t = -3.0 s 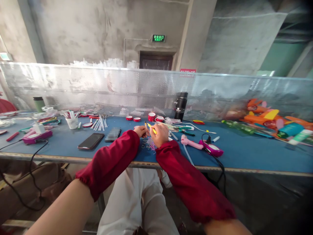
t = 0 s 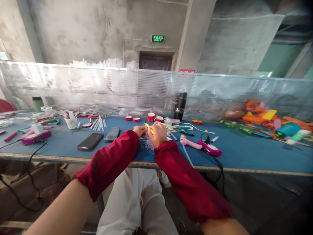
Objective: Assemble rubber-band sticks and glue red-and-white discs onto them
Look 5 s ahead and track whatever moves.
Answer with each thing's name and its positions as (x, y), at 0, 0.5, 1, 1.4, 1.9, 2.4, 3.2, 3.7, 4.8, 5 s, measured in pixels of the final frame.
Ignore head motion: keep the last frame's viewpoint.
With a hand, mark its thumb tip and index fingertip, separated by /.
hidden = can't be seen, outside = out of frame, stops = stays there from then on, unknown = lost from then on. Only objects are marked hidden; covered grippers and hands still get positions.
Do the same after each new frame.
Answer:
yellow pen-shaped tool: (150, 129) (152, 129) (151, 129) (150, 130) (156, 123) (158, 122) (158, 122) (159, 121) (158, 135) (159, 136)
right hand: (149, 128)/(150, 130) (150, 128)/(151, 129) (150, 128)/(150, 130) (149, 129)/(149, 131) (153, 126)/(151, 125) (154, 126)/(153, 126) (153, 129)/(153, 125) (154, 129)/(153, 125) (162, 135)/(163, 135) (162, 136)/(162, 137)

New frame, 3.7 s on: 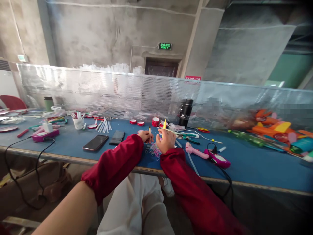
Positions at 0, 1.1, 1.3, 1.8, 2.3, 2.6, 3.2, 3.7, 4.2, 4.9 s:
short wooden stick: (150, 132) (149, 132) (150, 132) (149, 131) (149, 132) (149, 131) (147, 130) (148, 130) (147, 129) (145, 127)
yellow pen-shaped tool: (164, 127) (163, 141) (164, 141) stops
left hand: (153, 135)/(152, 137) (151, 135)/(152, 137) (152, 135)/(152, 137) (151, 135)/(152, 137) (150, 134)/(152, 136) (151, 134)/(151, 137) (149, 130)/(151, 132) (149, 133)/(151, 134) (153, 132)/(153, 131) (153, 129)/(151, 131)
right hand: (159, 134)/(159, 131) (167, 141)/(167, 141) (167, 142)/(167, 143) (172, 139)/(172, 137) (173, 138)/(172, 140) (175, 138)/(174, 138) (175, 132)/(174, 132) (171, 133)/(174, 136) (164, 129)/(165, 131) (163, 136)/(164, 137)

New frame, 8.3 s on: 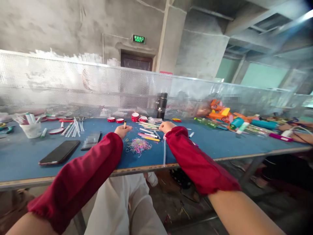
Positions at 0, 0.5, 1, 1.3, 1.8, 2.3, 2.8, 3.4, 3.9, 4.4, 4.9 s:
gray pen: hidden hidden (160, 118) (148, 127) (141, 127) (144, 129) (146, 126) (155, 121) (143, 127) (152, 123) (152, 128)
right hand: (160, 129)/(161, 130) (154, 129)/(158, 129) (158, 120)/(160, 121) (147, 128)/(148, 127) (139, 129)/(139, 130) (140, 129)/(138, 129) (144, 123)/(143, 126) (156, 118)/(152, 122) (138, 130)/(140, 126) (144, 127)/(146, 124) (150, 131)/(150, 129)

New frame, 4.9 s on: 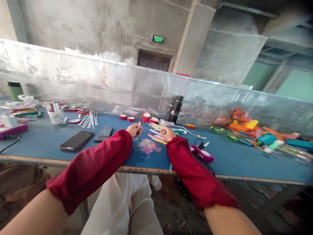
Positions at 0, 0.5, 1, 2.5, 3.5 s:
short wooden stick: (139, 125) (138, 124) (140, 126) (138, 124) (145, 127)
gray pen: (163, 131) (163, 135) hidden (178, 142) (163, 129)
left hand: (142, 126)/(142, 128) (139, 126)/(141, 127) (141, 129)/(143, 130) (140, 125)/(141, 128) (148, 129)/(148, 131)
right hand: (160, 134)/(161, 132) (158, 140)/(159, 136) unknown

